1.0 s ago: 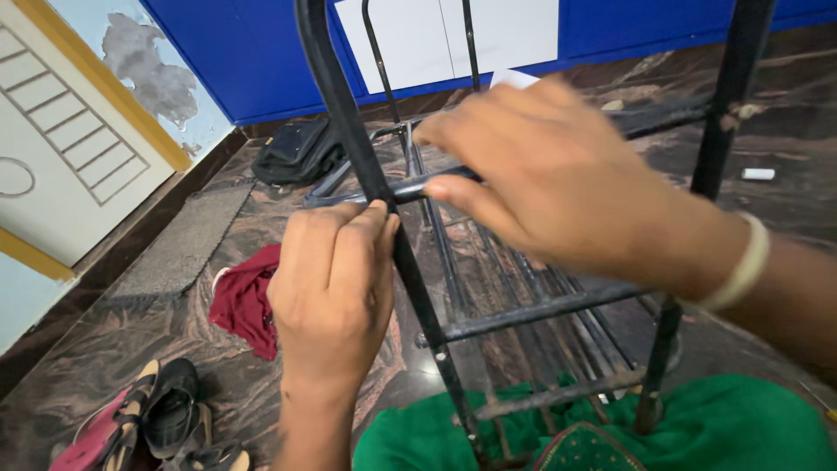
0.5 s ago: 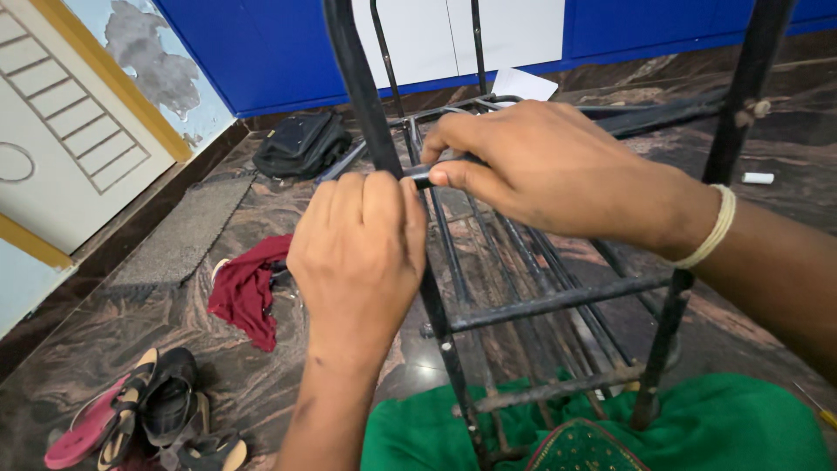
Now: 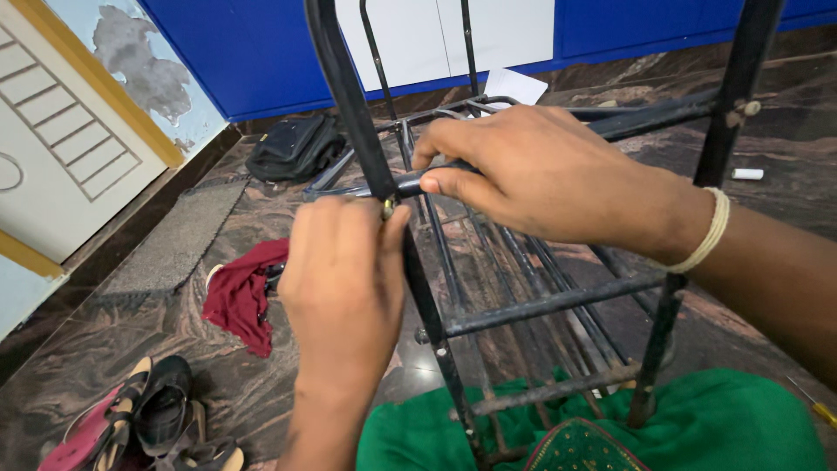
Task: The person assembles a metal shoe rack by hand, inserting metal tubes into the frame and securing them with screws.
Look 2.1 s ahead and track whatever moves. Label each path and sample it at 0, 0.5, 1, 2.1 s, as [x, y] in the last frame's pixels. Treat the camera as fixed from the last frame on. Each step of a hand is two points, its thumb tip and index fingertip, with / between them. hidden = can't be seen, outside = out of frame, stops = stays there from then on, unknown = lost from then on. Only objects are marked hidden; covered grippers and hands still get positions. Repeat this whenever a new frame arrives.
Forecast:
black metal shoe rack: [552, 304] [552, 303] [550, 307] [518, 323]
left hand: [410, 213]/[379, 221] [399, 220]/[389, 213] [395, 215]/[343, 169] [439, 206]/[413, 171]
right hand: [429, 186]/[431, 163] [429, 183]/[430, 160] [431, 188]/[429, 163] [444, 247]/[449, 207]

